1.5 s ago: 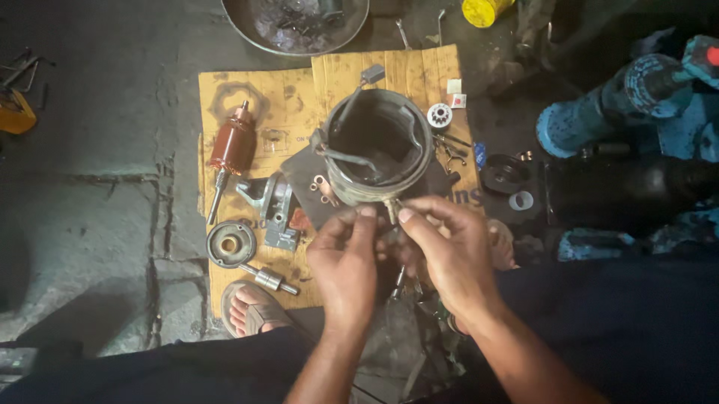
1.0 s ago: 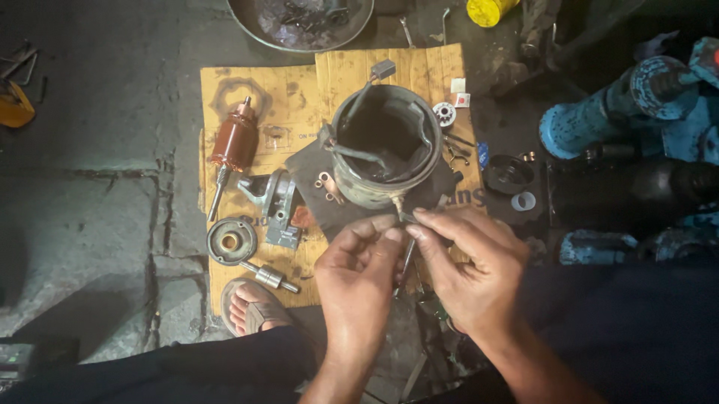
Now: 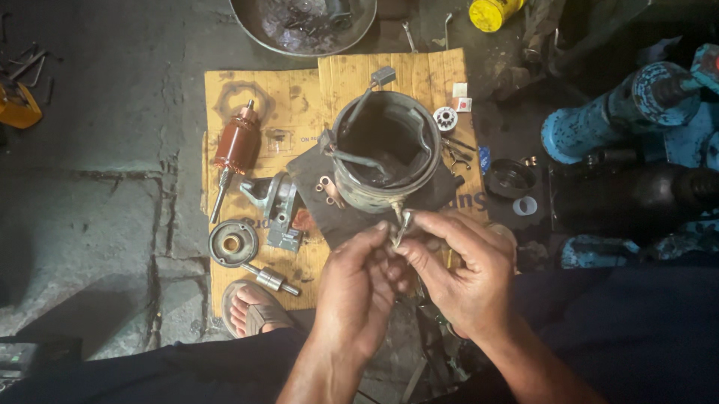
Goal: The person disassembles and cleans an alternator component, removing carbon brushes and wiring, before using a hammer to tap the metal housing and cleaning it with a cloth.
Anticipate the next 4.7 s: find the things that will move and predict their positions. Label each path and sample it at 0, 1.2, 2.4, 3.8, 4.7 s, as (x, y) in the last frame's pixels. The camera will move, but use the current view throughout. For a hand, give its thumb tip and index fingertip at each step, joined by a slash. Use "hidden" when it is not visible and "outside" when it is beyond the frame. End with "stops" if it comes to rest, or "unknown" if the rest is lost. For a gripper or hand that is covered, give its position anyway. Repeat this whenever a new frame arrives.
small carbon brush with wire lead: (400, 230) (408, 222) (403, 221) (405, 211) (408, 222)
left hand: (380, 227)/(393, 234) (397, 229)/(395, 210) (388, 223)/(382, 209) (397, 223)/(401, 221) (398, 224)/(406, 231)
right hand: (400, 242)/(410, 215) (433, 229)/(421, 217) (422, 220)/(426, 211) (421, 197)/(421, 187) (431, 221)/(418, 213)

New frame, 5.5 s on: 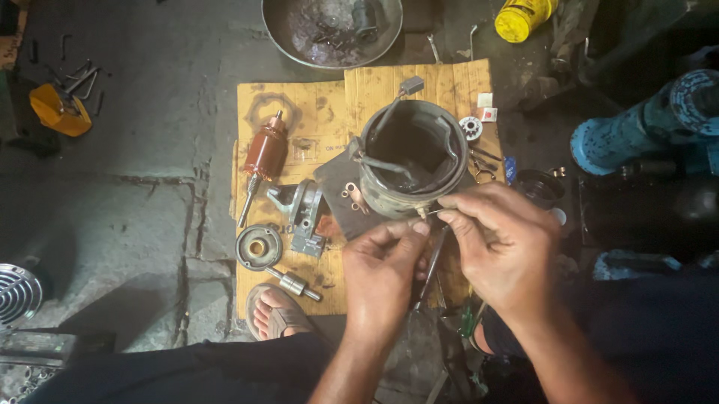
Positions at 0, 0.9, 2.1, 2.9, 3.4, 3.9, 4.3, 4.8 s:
small carbon brush with wire lead: (433, 214) (421, 223) (423, 230) (431, 230) hidden hidden hidden (407, 346)
left hand: (422, 229)/(429, 232) (410, 217)/(422, 228) (415, 229)/(427, 232) (421, 219)/(439, 236) (424, 216)/(433, 223) unknown
right hand: (448, 211)/(450, 196) (433, 235)/(428, 223) (443, 249)/(431, 234) (443, 242)/(440, 228) (470, 210)/(467, 201) (479, 200)/(474, 189) (484, 203)/(475, 181) (544, 388)/(546, 350)

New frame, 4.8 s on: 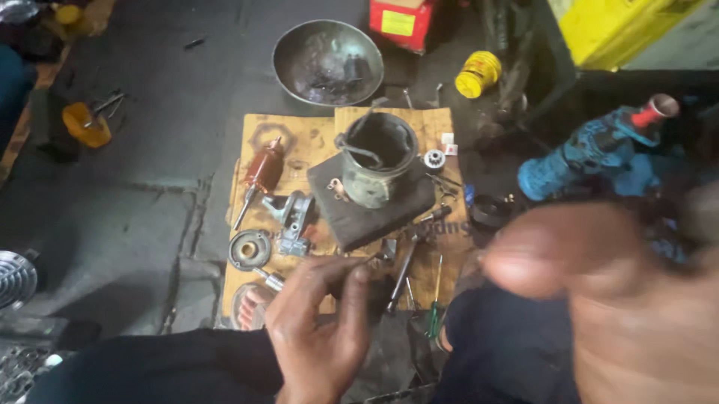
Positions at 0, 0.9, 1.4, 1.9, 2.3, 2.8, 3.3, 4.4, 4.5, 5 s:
small carbon brush with wire lead: (384, 254) (413, 291) (426, 317) (430, 280) (433, 256) (436, 227) (422, 235) (424, 223) (426, 220) (417, 220)
left hand: (360, 273)/(360, 268) (403, 308)/(398, 301) (439, 344)/(435, 334) (438, 329)/(434, 313) (425, 265)/(414, 254) (397, 238)/(386, 233) (417, 236)/(415, 235) (412, 226)/(414, 227) stops
right hand: (467, 301)/(466, 264) (470, 305)/(469, 292) (494, 268)/(489, 263) (551, 265)/(506, 212) (436, 271)/(425, 254) (449, 233)/(440, 227) (437, 233)/(432, 231) (438, 221)/(435, 224) (442, 219)/(438, 220) (427, 219)/(424, 221)

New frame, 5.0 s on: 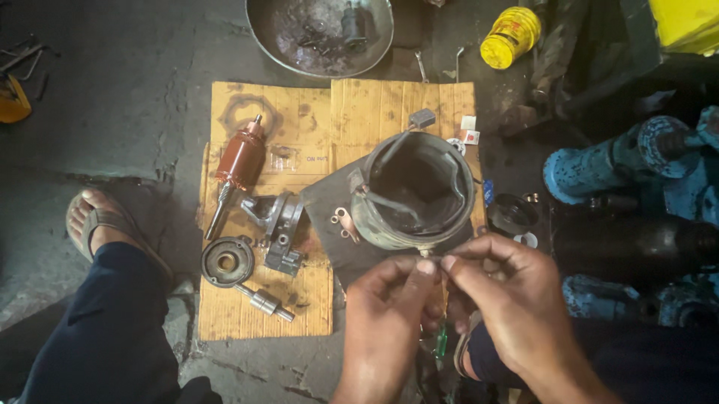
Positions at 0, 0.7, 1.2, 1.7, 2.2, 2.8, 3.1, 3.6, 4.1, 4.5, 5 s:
small carbon brush with wire lead: (437, 264) (440, 263) (443, 278) (439, 265) (441, 252) (441, 269) (441, 273) (440, 269) (435, 266) stops
left hand: (435, 271)/(438, 271) (432, 265)/(435, 270) (424, 294)/(428, 278) (413, 271)/(423, 264) (427, 265)/(434, 278) (420, 261)/(425, 273) (424, 269)/(428, 272) (425, 277)/(430, 281) (421, 266)/(426, 270) stops
right hand: (452, 264)/(446, 265) (453, 261)/(441, 264) (461, 268)/(455, 272) (459, 267)/(452, 270) (465, 259)/(458, 260) (458, 271)/(441, 287) (460, 274)/(449, 286) (464, 275)/(449, 292) (452, 268)/(449, 295) (450, 267)/(452, 297) (449, 275)/(439, 287)

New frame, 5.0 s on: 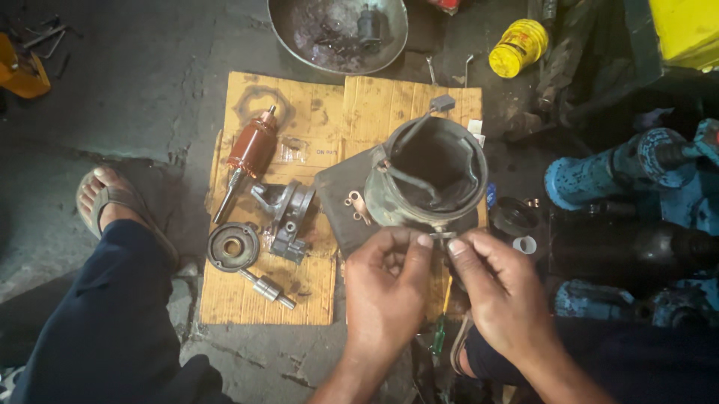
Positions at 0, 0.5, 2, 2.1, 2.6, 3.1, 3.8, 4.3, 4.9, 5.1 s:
small carbon brush with wire lead: (442, 236) (441, 243) (434, 233) (437, 254) (428, 278) (439, 261) (429, 249) (425, 239) (425, 240) (431, 254)
left hand: (426, 240)/(429, 243) (425, 239)/(432, 247) (416, 246)/(423, 253) (417, 256)/(424, 260) (405, 288)/(417, 291) (408, 266)/(414, 271) (408, 248)/(417, 257) (408, 238)/(414, 247) (408, 242)/(415, 249) (414, 254)/(421, 261)
right hand: (455, 248)/(445, 261) (457, 246)/(445, 267) (452, 238)/(440, 262) (458, 252)/(444, 276) (450, 279)/(447, 308) (461, 265)/(455, 294) (444, 245)/(453, 284) (442, 243)/(437, 270) (442, 243)/(439, 273) (444, 250)/(445, 285)

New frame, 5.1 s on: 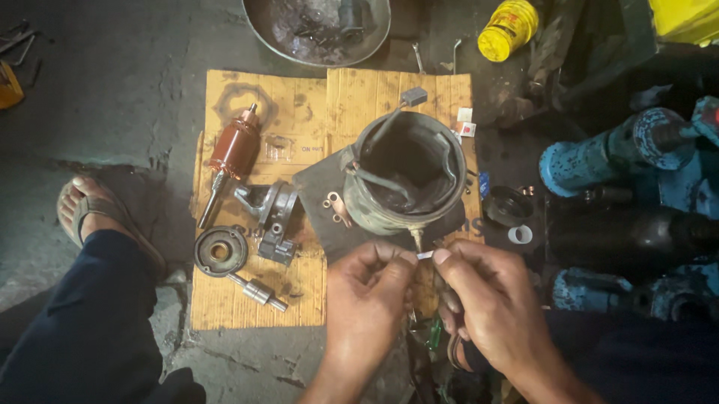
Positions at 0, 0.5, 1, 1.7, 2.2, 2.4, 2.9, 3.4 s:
small carbon brush with wire lead: (425, 256) (426, 250) (423, 234) stops
left hand: (407, 256)/(414, 263) (409, 250)/(414, 258) (406, 239)/(410, 248) (411, 242)/(412, 250) (416, 246)/(416, 248) (419, 247)/(417, 248) (406, 238)/(419, 244) (409, 239)/(423, 249)
right hand: (438, 252)/(440, 288) (443, 246)/(439, 281) (442, 234)/(435, 269) (445, 236)/(438, 268) (442, 245)/(432, 260) (444, 247)/(434, 247) (447, 235)/(440, 247) (442, 238)/(437, 247)

